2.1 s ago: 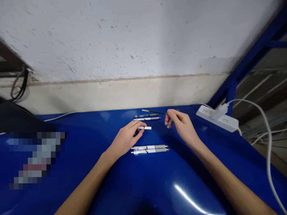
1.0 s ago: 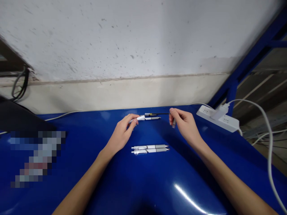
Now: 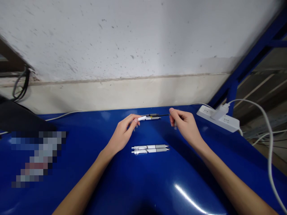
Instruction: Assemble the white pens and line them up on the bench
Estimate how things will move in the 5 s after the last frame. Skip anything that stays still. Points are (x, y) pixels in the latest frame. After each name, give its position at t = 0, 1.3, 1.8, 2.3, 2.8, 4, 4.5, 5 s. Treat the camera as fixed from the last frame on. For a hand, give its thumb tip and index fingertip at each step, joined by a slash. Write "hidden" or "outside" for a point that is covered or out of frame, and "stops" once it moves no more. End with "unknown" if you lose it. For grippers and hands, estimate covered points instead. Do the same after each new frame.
white retractable pen: (140, 118) (143, 124) (141, 122) (142, 122) (149, 123) stops
thin black ink refill: (158, 116) (155, 122) (155, 118) (155, 119) hidden hidden hidden hidden
grey pen grip section: (175, 125) (164, 125) (170, 113) (168, 114) (160, 121) hidden hidden hidden
left hand: (138, 119)/(143, 120) (144, 125)/(148, 123) (141, 123)/(146, 121) (143, 124)/(146, 121) (145, 126)/(149, 124) stops
right hand: (169, 108)/(172, 124) (158, 120)/(159, 126) (167, 111)/(166, 110) (163, 114)/(163, 113) (156, 123)/(156, 121) (160, 120)/(156, 119) stops

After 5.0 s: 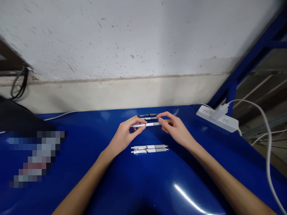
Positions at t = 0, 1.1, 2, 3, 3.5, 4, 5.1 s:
white retractable pen: (150, 124) (142, 130) (175, 118) (175, 118) (176, 118) (171, 118) (148, 137)
left hand: (145, 126)/(147, 125) (145, 123)/(150, 126) (142, 127)/(145, 132) (144, 129)/(145, 134) (144, 129)/(145, 134) (145, 126)/(147, 127) (141, 137)/(141, 138)
right hand: (158, 119)/(156, 119) (156, 120)/(150, 118) (186, 101)/(185, 110) (190, 100)/(185, 109) (190, 100)/(186, 108) (172, 111)/(172, 111) (155, 135)/(155, 137)

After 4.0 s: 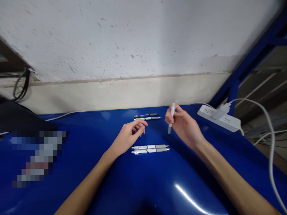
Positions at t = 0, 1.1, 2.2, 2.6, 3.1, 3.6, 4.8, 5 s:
white retractable pen: (171, 118) (149, 137) (149, 143) stops
white retractable pen: (148, 118) (148, 118) (148, 118) (147, 118) (146, 121) (148, 125) stops
left hand: (145, 126)/(148, 126) (141, 137)/(142, 138) (132, 123)/(135, 120) (132, 123)/(134, 121) (135, 126)/(137, 123) (139, 125)/(141, 125) (145, 126)/(146, 131) (143, 125)/(142, 134)
right hand: (172, 111)/(172, 111) (155, 135)/(155, 137) (163, 122)/(160, 119) (162, 123)/(159, 119) (160, 123)/(159, 120) (156, 126)/(155, 125) (156, 125)/(156, 132) (154, 127)/(152, 126)

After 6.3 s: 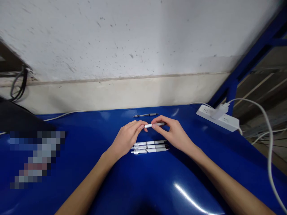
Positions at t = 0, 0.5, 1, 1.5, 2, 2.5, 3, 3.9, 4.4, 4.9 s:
white retractable pen: (148, 125) (146, 125) (141, 122) (144, 124) (135, 119) (140, 123) stops
thin black ink refill: hidden hidden (152, 119) (152, 122) (155, 112) (149, 115) (148, 117) (149, 118) stops
grey pen grip section: hidden (159, 120) (166, 114) (157, 127) (167, 120) (165, 117) (165, 118) (165, 119) (165, 120) (166, 125)
left hand: (144, 126)/(149, 128) (142, 125)/(149, 125) (138, 124)/(148, 120) (140, 125)/(151, 123) (136, 120)/(140, 116) (140, 124)/(145, 122) (138, 125)/(145, 122) (138, 126)/(145, 123) stops
right hand: (153, 126)/(151, 125) (156, 123)/(154, 120) (164, 114)/(162, 114) (155, 121)/(155, 128) (167, 111)/(166, 119) (161, 116)/(159, 116) (160, 117)/(158, 117) (160, 117)/(158, 118) (159, 116)/(159, 120) (162, 113)/(162, 125)

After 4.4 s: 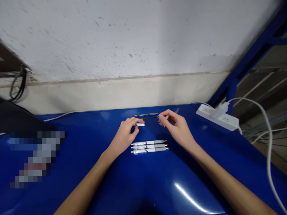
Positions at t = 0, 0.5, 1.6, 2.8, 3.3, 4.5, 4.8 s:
white retractable pen: (139, 124) (139, 124) (136, 120) (141, 124) (139, 123) (148, 125) (148, 128)
thin black ink refill: (148, 118) (150, 118) (150, 116) (152, 122) (152, 118) hidden hidden
grey pen grip section: (164, 119) (165, 125) (164, 123) (160, 127) (167, 114) (158, 122) hidden
left hand: (137, 126)/(145, 125) (137, 126)/(145, 124) (138, 122)/(140, 121) (143, 125)/(147, 122) (141, 124)/(144, 120) (144, 127)/(150, 125) (148, 130)/(152, 127)
right hand: (159, 116)/(158, 119) (162, 113)/(162, 125) (161, 114)/(161, 121) (156, 119)/(156, 126) (165, 114)/(163, 113) (154, 123)/(155, 123) (157, 119)/(154, 125)

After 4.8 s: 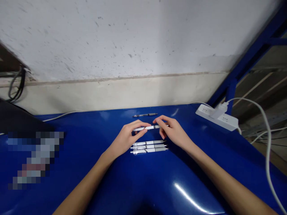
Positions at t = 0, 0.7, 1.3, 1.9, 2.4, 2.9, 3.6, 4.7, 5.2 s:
white retractable pen: (148, 128) (149, 125) (149, 125) (147, 125) (142, 122) (143, 136) (173, 117) stops
left hand: (147, 130)/(152, 127) (146, 127)/(150, 125) (145, 128)/(150, 125) (145, 128)/(150, 125) (143, 121)/(143, 119) (152, 130)/(152, 137) (139, 118)/(146, 124) stops
right hand: (156, 119)/(153, 125) (157, 120)/(155, 119) (158, 118)/(156, 120) (156, 121)/(155, 121) (155, 122)/(151, 124) (152, 124)/(147, 122) (185, 97)/(177, 110) (187, 100)/(180, 108) (188, 100)/(181, 106)

